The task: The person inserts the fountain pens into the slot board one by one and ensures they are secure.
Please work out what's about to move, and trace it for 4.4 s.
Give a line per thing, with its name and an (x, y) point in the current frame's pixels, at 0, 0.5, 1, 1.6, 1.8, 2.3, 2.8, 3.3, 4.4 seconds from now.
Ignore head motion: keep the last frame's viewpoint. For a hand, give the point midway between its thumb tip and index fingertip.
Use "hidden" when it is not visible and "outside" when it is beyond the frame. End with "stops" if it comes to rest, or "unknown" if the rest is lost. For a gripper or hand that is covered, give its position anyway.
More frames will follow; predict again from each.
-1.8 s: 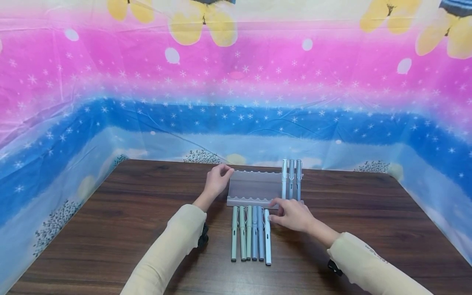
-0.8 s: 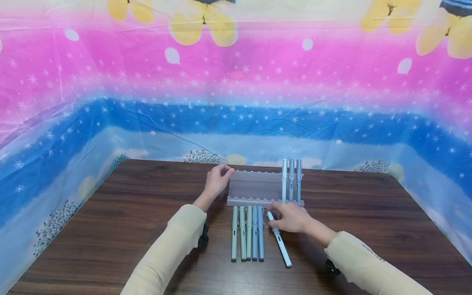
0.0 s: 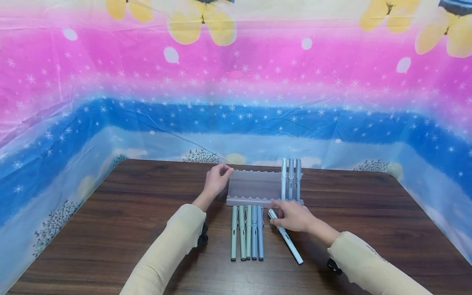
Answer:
pale blue fountain pen: (285, 237) (285, 230) (284, 220) (284, 201) (284, 197) (283, 184) (282, 175) (279, 179) (276, 182)
right hand: (263, 211) (265, 204) (266, 194) (269, 178) (271, 175) (273, 163) (276, 157) (274, 161) (270, 166)

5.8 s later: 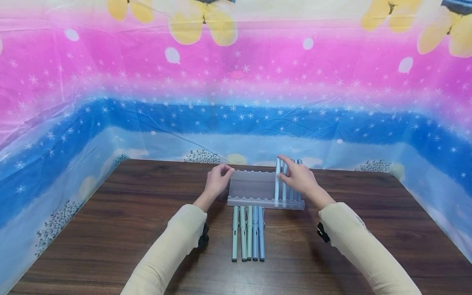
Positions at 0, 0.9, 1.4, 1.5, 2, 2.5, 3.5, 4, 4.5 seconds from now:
slate blue fountain pen: (262, 234) (262, 234) (262, 234) (262, 234) (262, 234) (262, 234) (262, 234) (277, 237) (278, 240)
right hand: (271, 164) (273, 167) (272, 180) (272, 183) (269, 194) (265, 200) (257, 210) (262, 211) (260, 215)

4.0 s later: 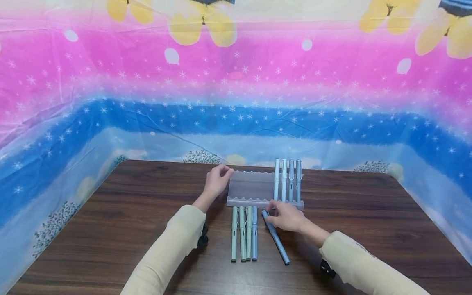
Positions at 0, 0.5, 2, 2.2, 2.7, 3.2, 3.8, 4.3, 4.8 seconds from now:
slate blue fountain pen: (276, 238) (278, 241) (279, 211) (279, 204) (279, 191) (279, 178) (274, 172) (272, 177) (270, 181)
right hand: (261, 211) (259, 216) (267, 186) (268, 180) (269, 168) (271, 157) (268, 154) (264, 160) (263, 164)

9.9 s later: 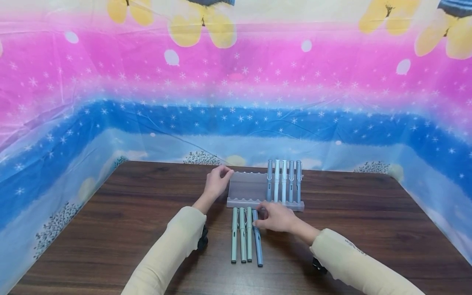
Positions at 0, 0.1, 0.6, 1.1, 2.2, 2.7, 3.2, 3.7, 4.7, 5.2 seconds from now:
slate blue fountain pen: (257, 238) (261, 240) (270, 239) (270, 229) (267, 190) (267, 179) (265, 178) (263, 181) stops
right hand: (250, 212) (250, 213) (253, 214) (254, 203) (259, 169) (261, 160) (260, 162) (258, 166) stops

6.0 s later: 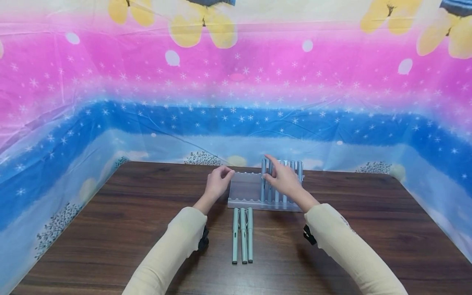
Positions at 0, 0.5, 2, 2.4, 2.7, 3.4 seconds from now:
sage green fountain pen: (250, 235) (250, 235) (250, 235) (250, 235) (250, 235) (262, 238)
right hand: (258, 164) (259, 172) (249, 204) (244, 209) (242, 210) (247, 213)

